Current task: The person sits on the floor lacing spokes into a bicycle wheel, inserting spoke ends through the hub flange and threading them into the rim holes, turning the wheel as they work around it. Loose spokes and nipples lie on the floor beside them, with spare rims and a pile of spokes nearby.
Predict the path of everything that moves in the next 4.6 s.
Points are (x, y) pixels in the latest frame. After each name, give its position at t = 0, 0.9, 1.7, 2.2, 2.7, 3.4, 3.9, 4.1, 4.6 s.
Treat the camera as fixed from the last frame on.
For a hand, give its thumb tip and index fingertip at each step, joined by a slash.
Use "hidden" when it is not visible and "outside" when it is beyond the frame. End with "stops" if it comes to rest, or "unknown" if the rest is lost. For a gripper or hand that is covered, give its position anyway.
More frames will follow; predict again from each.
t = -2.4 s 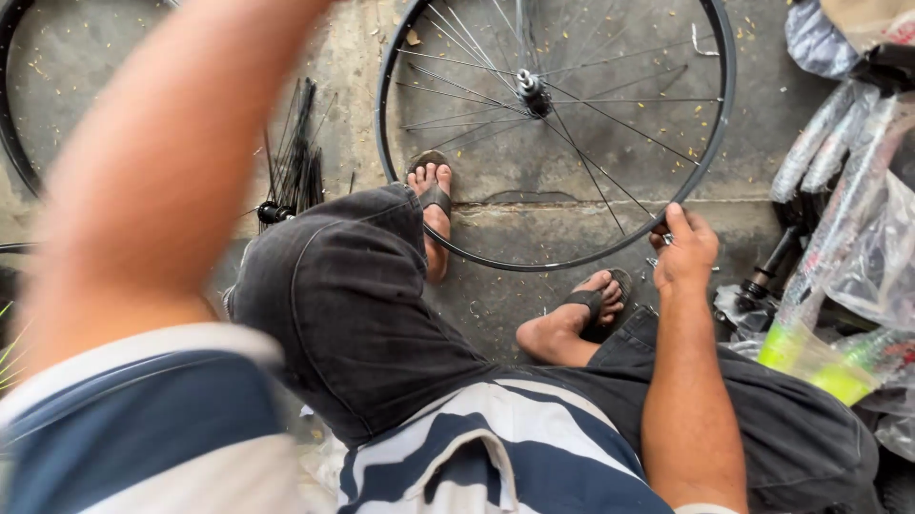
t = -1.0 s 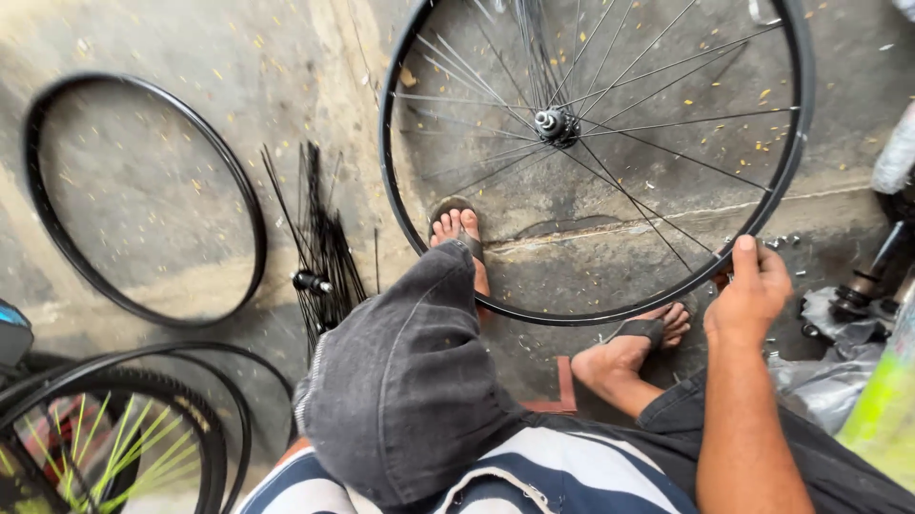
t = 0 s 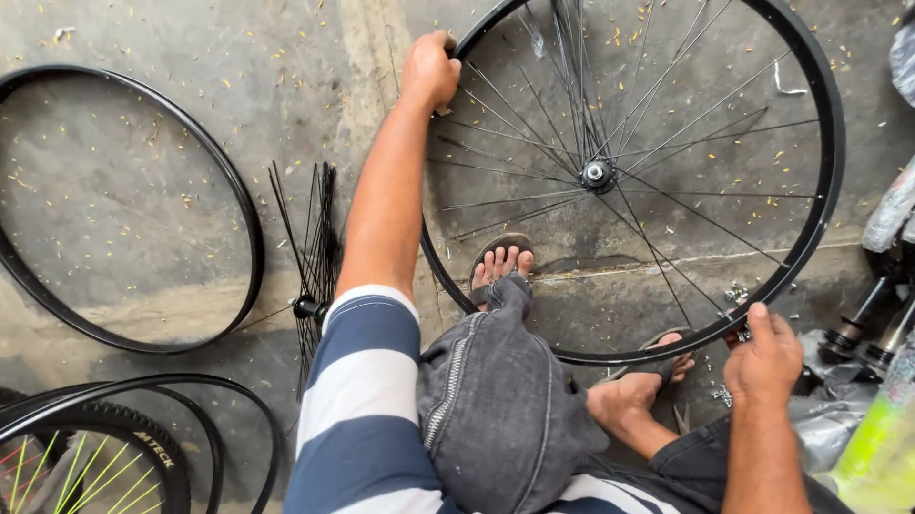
partly laced black bicycle wheel: (618, 168) (612, 170) (608, 179) (591, 180) (596, 182) (606, 183) (604, 186) (604, 181) (625, 150)
left hand: (454, 62)/(452, 44) (463, 58)/(446, 29) (707, 270)/(665, 244) (651, 291)/(645, 293) (700, 300)/(694, 299) (728, 305)/(720, 303) (722, 303)/(713, 302) (717, 302)/(708, 302) (720, 302)/(703, 278)
right hand: (760, 309)/(753, 311) (763, 310)/(734, 303) (747, 300)/(695, 300) (746, 303)/(712, 300) (745, 358)/(746, 346) (731, 340)/(739, 332) (722, 333)/(732, 328) (720, 331)/(730, 322) (717, 314)/(721, 303)

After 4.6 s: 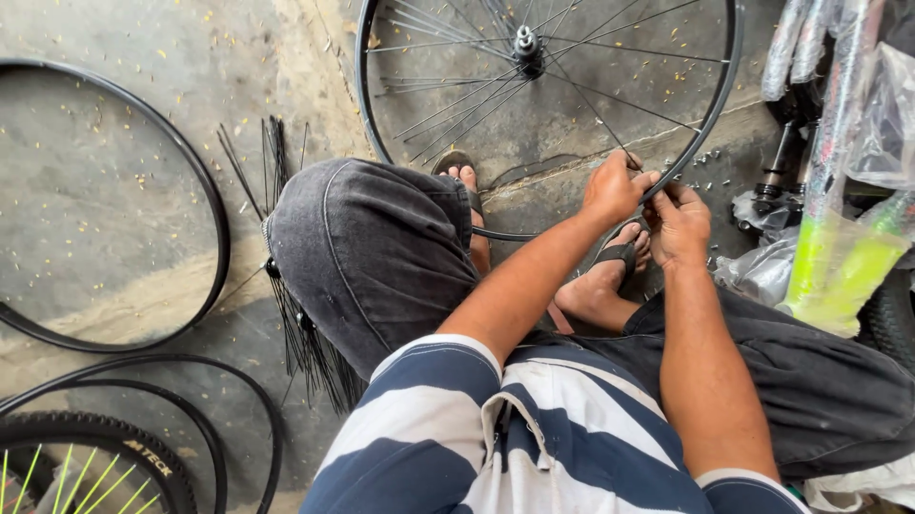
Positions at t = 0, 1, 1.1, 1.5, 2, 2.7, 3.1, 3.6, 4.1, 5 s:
partly laced black bicycle wheel: (543, 60) (531, 66) (530, 69) (528, 66) (536, 52) (536, 55) (536, 57) (536, 53) (546, 41) (550, 45)
left hand: (655, 175)/(638, 162) (645, 176)/(628, 169) (641, 175)/(616, 175) (622, 193)/(621, 181) (632, 174)/(630, 170) (641, 177)/(637, 174) (636, 156)/(631, 146) (489, 104)/(487, 99) (524, 69)/(528, 73) (494, 31)/(484, 22)
right hand: (656, 187)/(658, 179) (645, 203)/(647, 184) (650, 201)/(647, 185) (636, 193)/(634, 187) (642, 180)/(639, 178) (647, 184)/(645, 182) (640, 184)/(637, 190) (626, 173)/(612, 198) (624, 177)/(610, 200) (609, 185)/(609, 204)

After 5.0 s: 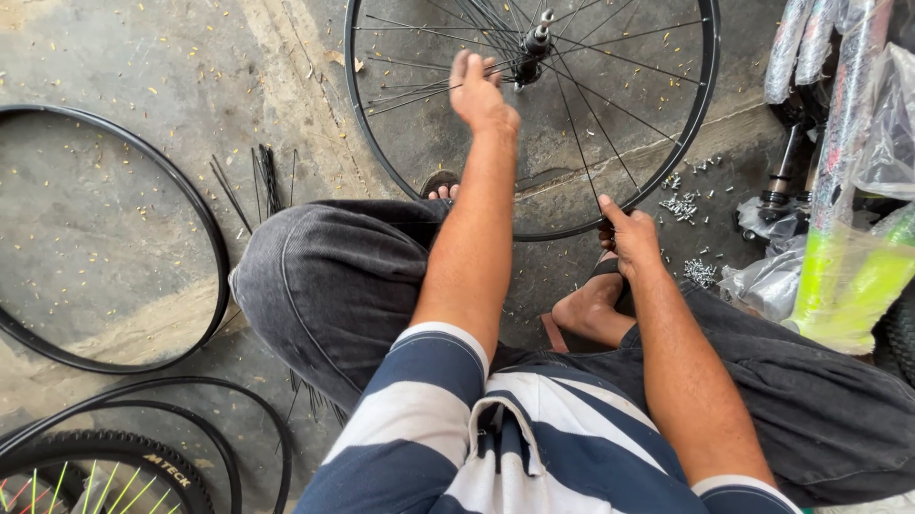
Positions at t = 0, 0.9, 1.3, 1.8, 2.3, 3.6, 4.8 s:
partly laced black bicycle wheel: (532, 57) (522, 70) (519, 72) (509, 89) (514, 105) (510, 113) (526, 62)
left hand: (473, 46)/(463, 38) (564, 168)/(555, 181) (567, 209)/(554, 219) (604, 192)/(604, 200) (630, 192)/(629, 202) (632, 193)/(630, 202) (643, 187)/(634, 193)
right hand: (603, 197)/(604, 216) (571, 207)/(594, 221) (588, 207)/(590, 217) (650, 221)/(651, 215) (657, 221)/(656, 215) (639, 220)/(644, 214) (643, 194)/(647, 187)

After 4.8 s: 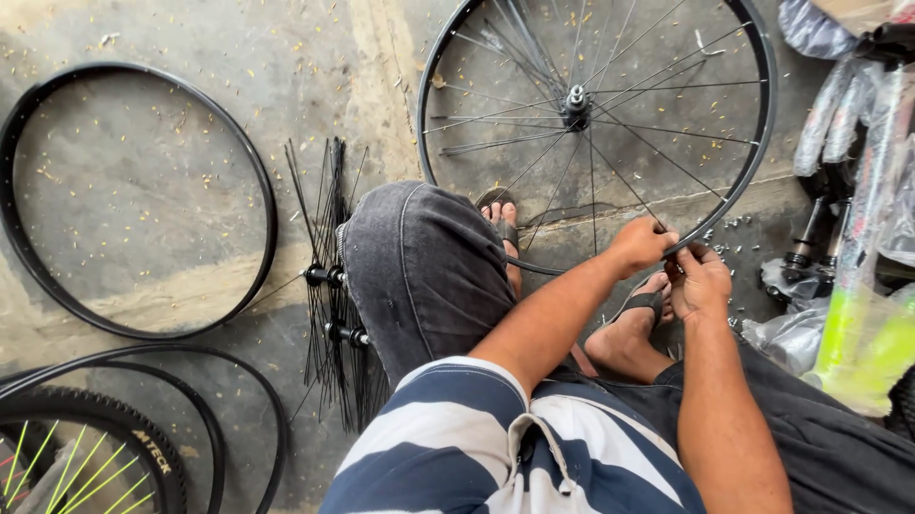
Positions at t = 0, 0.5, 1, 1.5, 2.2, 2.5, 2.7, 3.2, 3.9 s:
left hand: (683, 235)/(672, 240) (681, 226)/(659, 229) (671, 223)/(648, 233) (652, 235)/(651, 224) (664, 235)/(655, 233) (668, 238)/(657, 237) (670, 239)/(663, 238) (675, 238)/(665, 239) (653, 55)/(642, 53)
right hand: (681, 241)/(684, 236) (676, 240)/(674, 230) (693, 224)/(681, 225) (673, 220)/(660, 226) (687, 229)/(676, 230) (690, 231)/(681, 235) (689, 233)/(680, 236) (697, 236)/(684, 237) (709, 232)/(669, 240)

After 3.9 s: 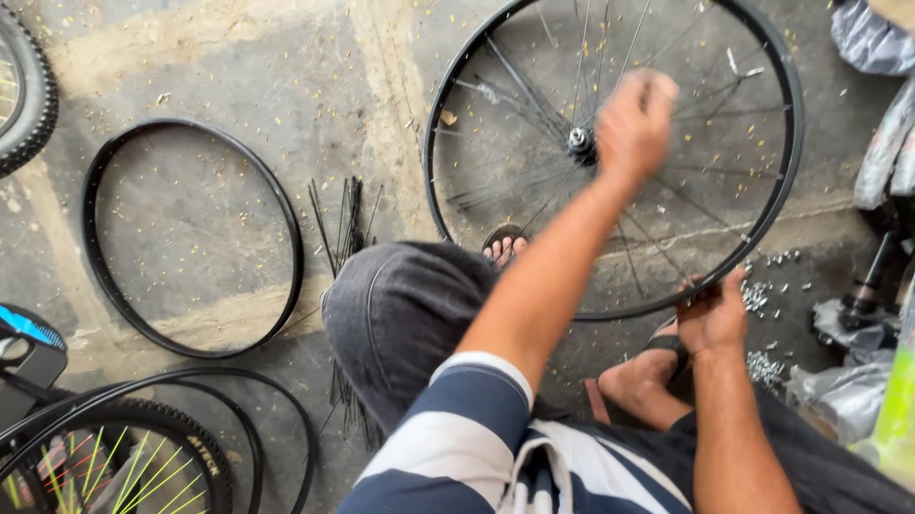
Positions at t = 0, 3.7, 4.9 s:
partly laced black bicycle wheel: (606, 146) (593, 153) (585, 172)
left hand: (667, 89)/(657, 85) (705, 135)/(668, 122) (673, 280)/(663, 269)
right hand: (746, 269)/(701, 276) (690, 293)/(692, 288) (680, 307)/(685, 300)

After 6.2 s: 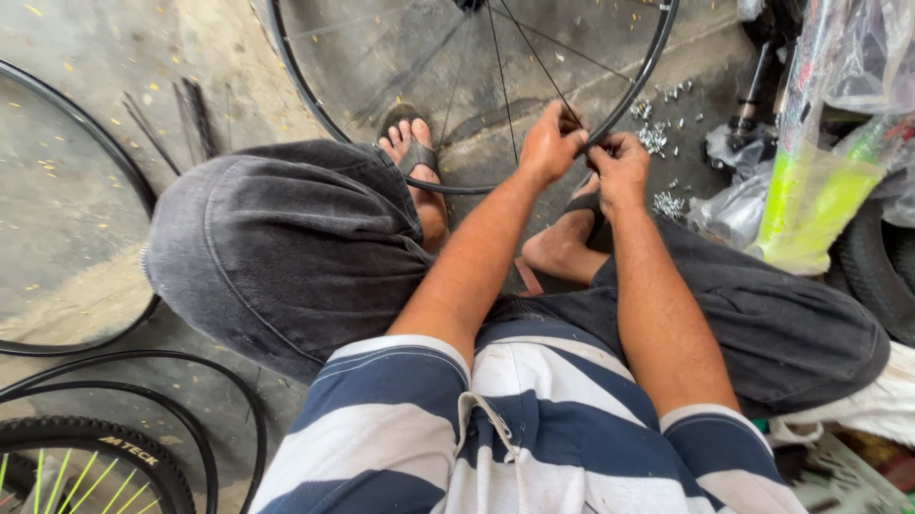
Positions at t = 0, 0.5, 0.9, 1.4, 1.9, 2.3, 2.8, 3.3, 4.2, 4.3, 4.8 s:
partly laced black bicycle wheel: (472, 11) outside outside outside outside outside outside outside outside outside outside
left hand: (588, 131)/(580, 118) (582, 122)/(562, 101) (578, 119)/(556, 101) (586, 108)/(556, 87) (587, 99)/(563, 74) (582, 98)/(557, 77) (591, 98)/(571, 75) (592, 97)/(565, 80) (459, 27)/(427, 26) (458, 6)/(445, 20) outside
right hand: (589, 143)/(595, 138) (576, 138)/(582, 125) (578, 138)/(592, 118) (606, 98)/(589, 107) (610, 78)/(591, 93) (610, 78)/(589, 96) (610, 81)/(592, 98) (611, 81)/(591, 100) (564, 119)/(556, 140) (567, 118)/(560, 138) (569, 127)/(567, 142)

